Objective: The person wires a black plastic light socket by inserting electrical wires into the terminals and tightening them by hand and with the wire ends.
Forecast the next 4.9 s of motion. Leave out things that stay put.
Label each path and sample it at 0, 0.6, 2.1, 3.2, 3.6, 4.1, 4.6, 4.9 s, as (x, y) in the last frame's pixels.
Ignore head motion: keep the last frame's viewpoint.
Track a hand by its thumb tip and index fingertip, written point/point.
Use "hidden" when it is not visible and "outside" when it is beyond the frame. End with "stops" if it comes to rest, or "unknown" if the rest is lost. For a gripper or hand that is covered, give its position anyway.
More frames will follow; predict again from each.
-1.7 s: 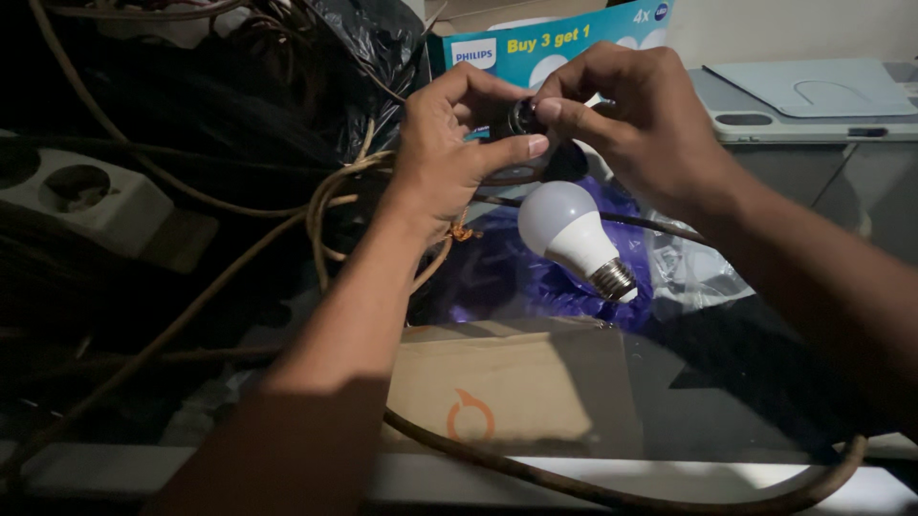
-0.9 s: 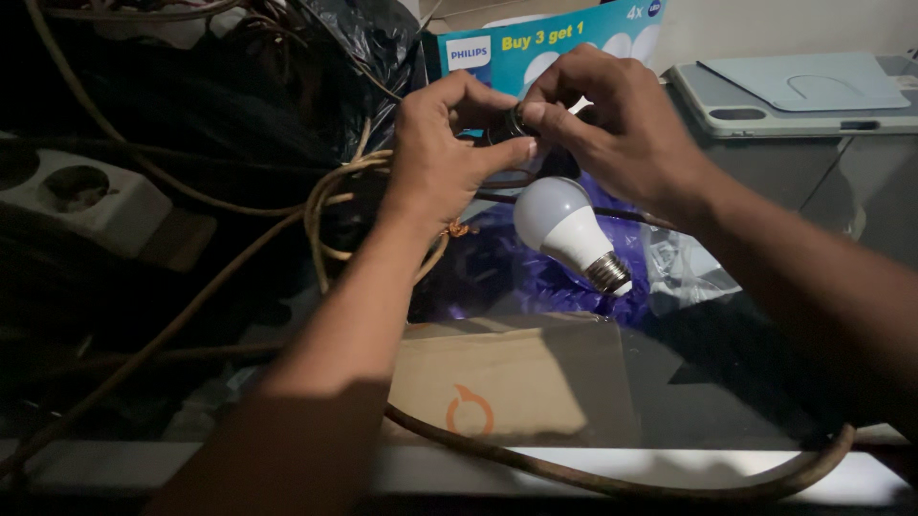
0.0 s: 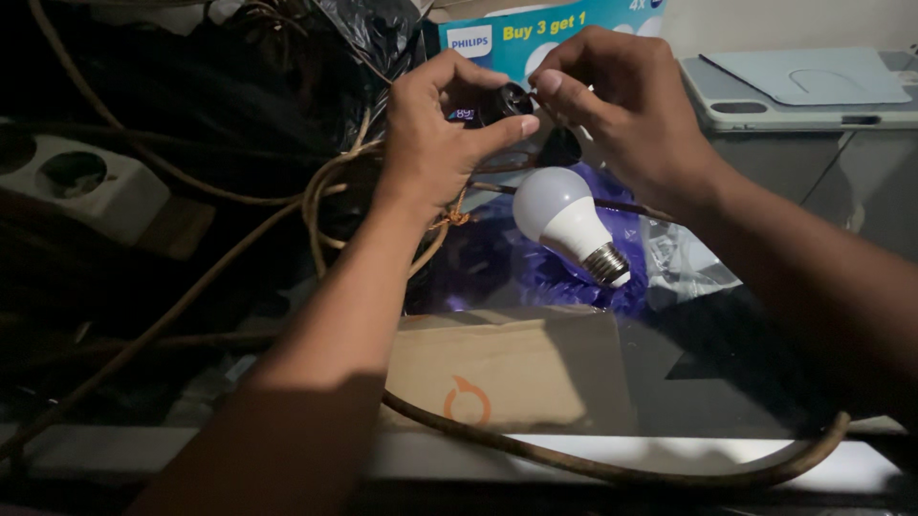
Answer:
left hand: (531, 127)/(501, 89) (528, 125)/(496, 90) (538, 145)/(521, 102) (529, 132)/(525, 91) (530, 136)/(529, 95) (536, 144)/(532, 96) stops
right hand: (545, 82)/(541, 90) (547, 82)/(545, 77) (532, 107)/(530, 108) (539, 108)/(526, 105) (536, 109)/(533, 117) (537, 100)/(531, 128) (535, 100)/(539, 126) (543, 121)/(538, 117)

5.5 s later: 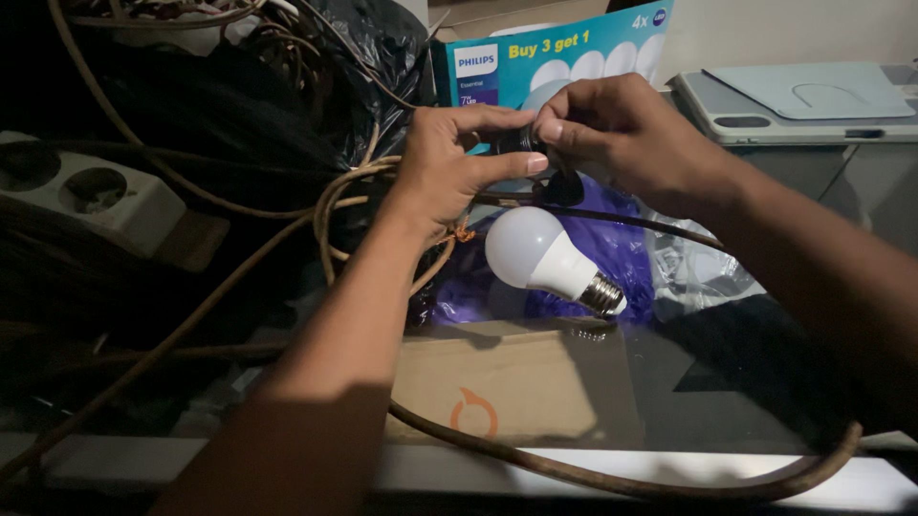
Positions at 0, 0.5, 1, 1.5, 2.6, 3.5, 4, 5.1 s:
left hand: (538, 167)/(531, 120) (535, 162)/(532, 119) (534, 155)/(531, 120) (533, 157)/(539, 131) (519, 132)/(522, 121) (524, 165)/(513, 121) (523, 173)/(513, 122) (518, 177)/(511, 119)
right hand: (543, 128)/(541, 148) (539, 129)/(547, 125) (545, 129)/(543, 128) (547, 148)/(539, 150) (538, 122)/(536, 125) (533, 121)/(535, 133) (530, 130)/(539, 140) (529, 135)/(531, 146)

